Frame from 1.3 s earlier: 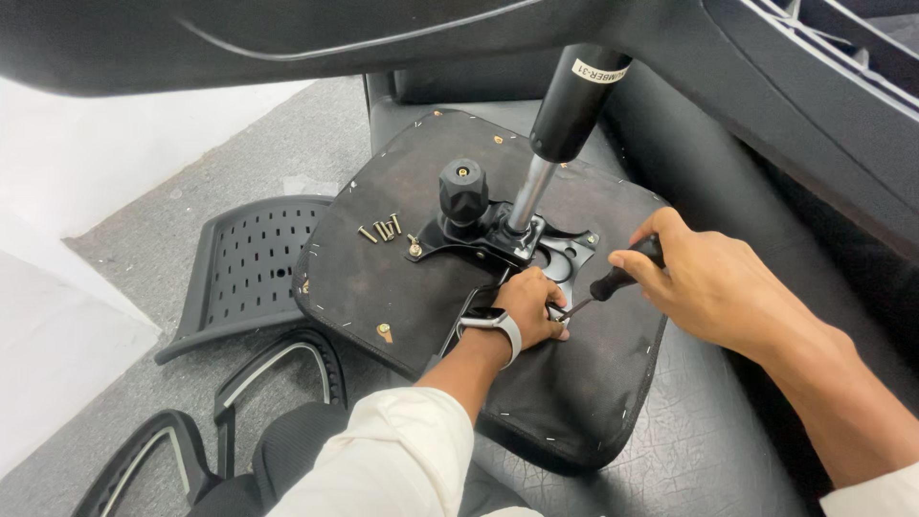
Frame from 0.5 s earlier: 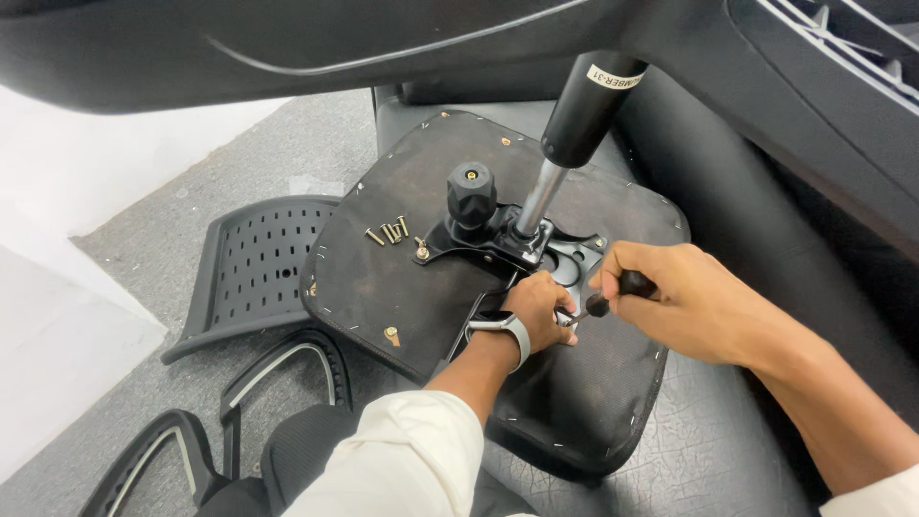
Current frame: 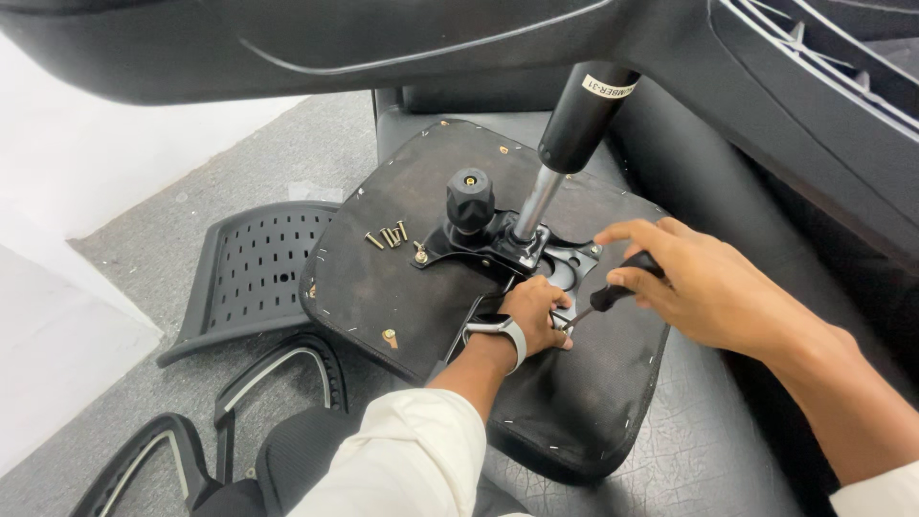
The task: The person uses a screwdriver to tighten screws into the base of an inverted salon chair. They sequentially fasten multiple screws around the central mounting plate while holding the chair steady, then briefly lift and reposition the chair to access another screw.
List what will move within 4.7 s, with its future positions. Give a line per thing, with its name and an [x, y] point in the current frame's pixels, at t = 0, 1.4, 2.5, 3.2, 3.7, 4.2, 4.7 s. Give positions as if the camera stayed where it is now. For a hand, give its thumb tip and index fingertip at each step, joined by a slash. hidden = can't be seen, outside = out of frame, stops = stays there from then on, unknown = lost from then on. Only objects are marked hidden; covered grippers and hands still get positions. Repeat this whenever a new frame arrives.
right hand: [615, 283]/[598, 243] [612, 262]/[616, 222] [620, 283]/[631, 247] [616, 280]/[623, 248] [635, 272]/[630, 239] [612, 274]/[617, 240] [622, 274]/[629, 245]

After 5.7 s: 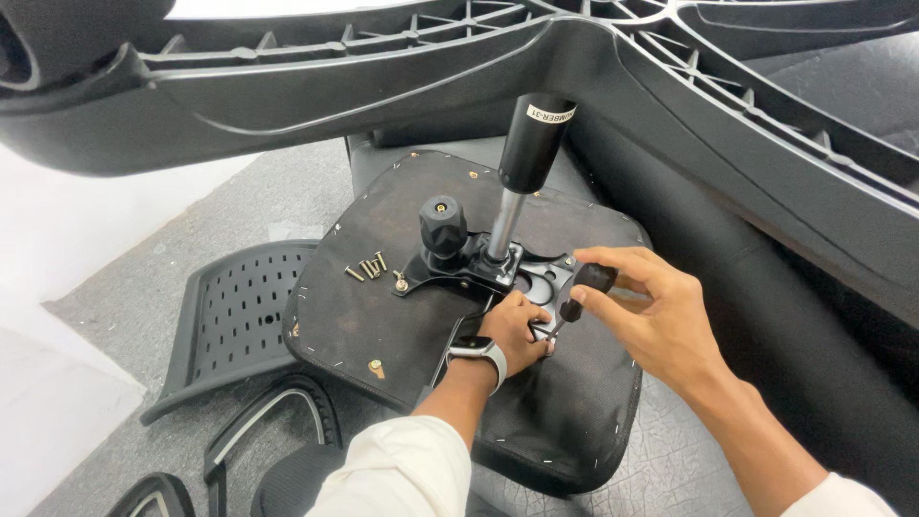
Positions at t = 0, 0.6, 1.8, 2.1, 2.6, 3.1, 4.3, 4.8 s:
right hand: [580, 296]/[579, 257] [585, 293]/[592, 266] [590, 290]/[590, 261] [586, 290]/[580, 262] [591, 289]/[590, 269] [594, 285]/[594, 246] [594, 285]/[600, 258] [591, 283]/[589, 251]

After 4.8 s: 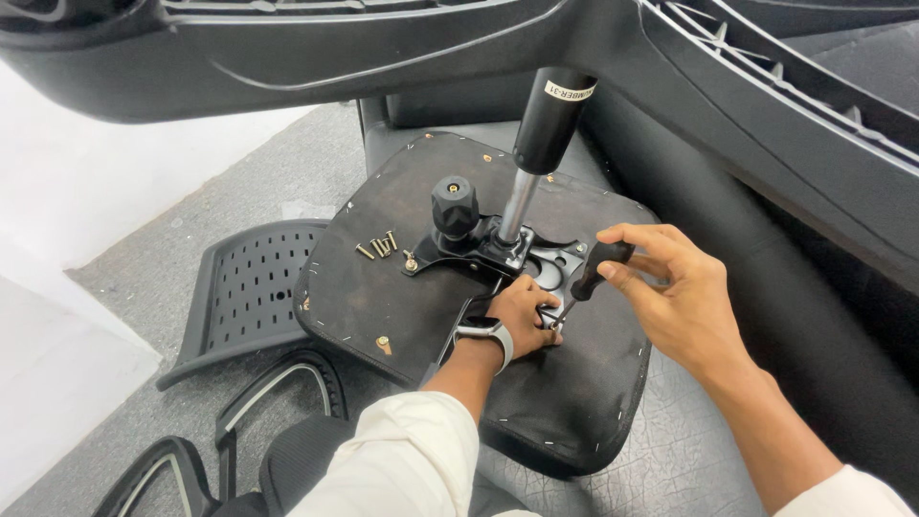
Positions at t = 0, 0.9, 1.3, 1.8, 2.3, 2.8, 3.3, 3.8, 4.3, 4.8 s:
right hand: [603, 270]/[603, 238] [605, 267]/[603, 241] [610, 264]/[604, 233] [596, 270]/[597, 234] [585, 262]/[595, 231] [594, 269]/[596, 228] [599, 270]/[608, 238] [616, 274]/[618, 233] [599, 281]/[605, 254] [607, 278]/[601, 240]

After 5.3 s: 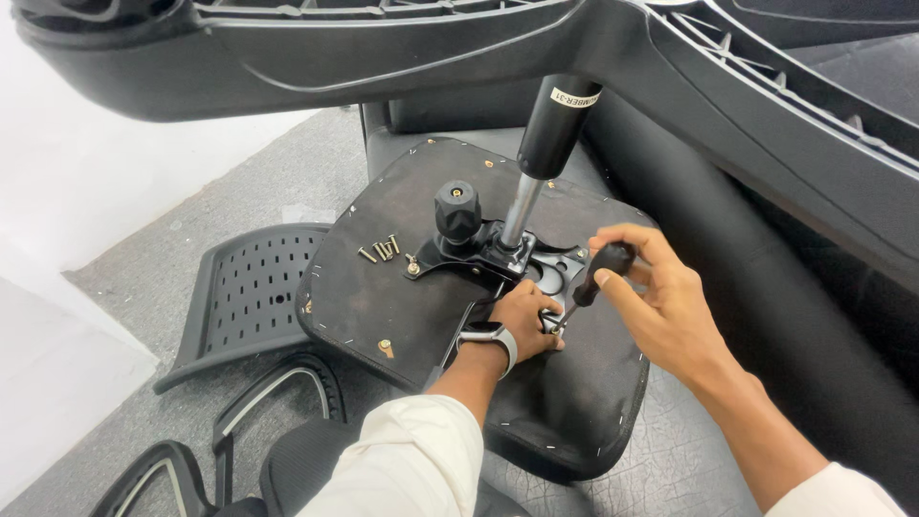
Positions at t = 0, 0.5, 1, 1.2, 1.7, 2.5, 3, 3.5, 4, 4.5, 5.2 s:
left hand: [561, 348]/[560, 310] [561, 350]/[560, 312] [562, 351]/[560, 313] [561, 351]/[560, 313] [562, 350]/[560, 307] [562, 349]/[557, 322] [559, 351]/[549, 328] [558, 352]/[550, 326] stops
right hand: [605, 277]/[605, 243] [594, 279]/[596, 226] [593, 279]/[606, 250] [597, 284]/[606, 241] [618, 276]/[617, 247] [605, 275]/[619, 241] [606, 272]/[618, 214] [593, 276]/[592, 244] [596, 282]/[605, 255] [591, 280]/[611, 245] [597, 277]/[597, 245]

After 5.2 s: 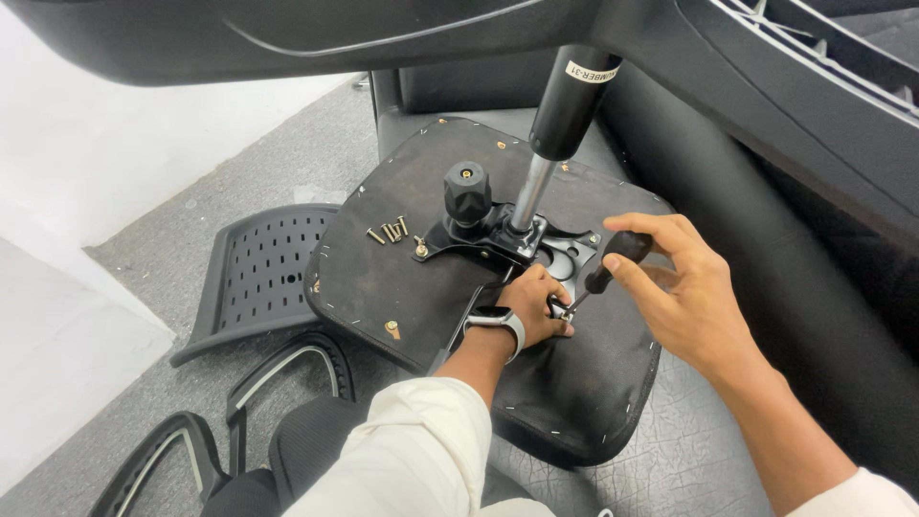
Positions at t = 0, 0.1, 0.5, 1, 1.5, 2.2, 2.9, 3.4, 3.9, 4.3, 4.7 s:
right hand: [613, 261]/[614, 228] [618, 264]/[626, 221] [611, 266]/[615, 245] [633, 266]/[614, 234] [612, 267]/[610, 229] [612, 267]/[621, 240] [625, 265]/[617, 225] [623, 267]/[611, 230] [611, 274]/[640, 249] [624, 268]/[642, 224] [625, 272]/[639, 232]

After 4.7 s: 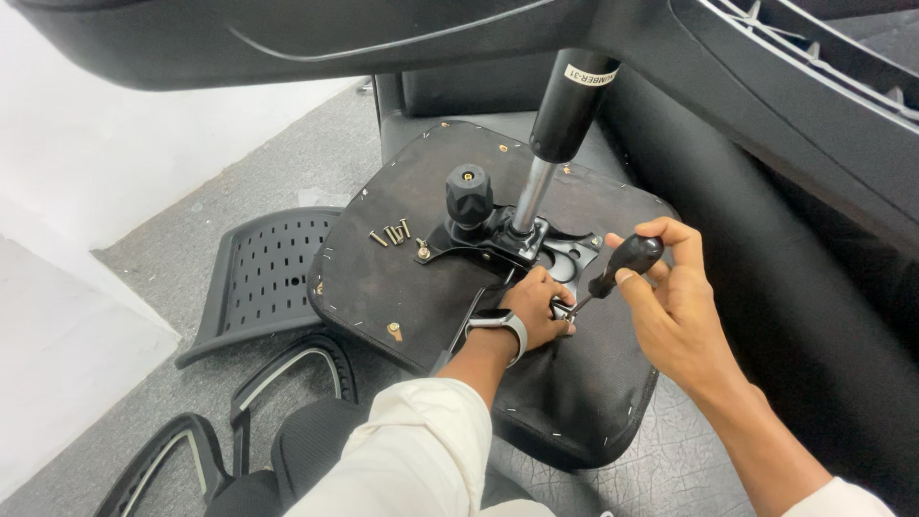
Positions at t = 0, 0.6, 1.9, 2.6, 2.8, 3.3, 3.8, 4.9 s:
right hand: [625, 274]/[638, 234] [602, 270]/[625, 229] [628, 267]/[628, 226] [623, 259]/[624, 216] [623, 264]/[627, 221] [623, 259]/[614, 222] [620, 260]/[642, 242] [620, 255]/[638, 239]

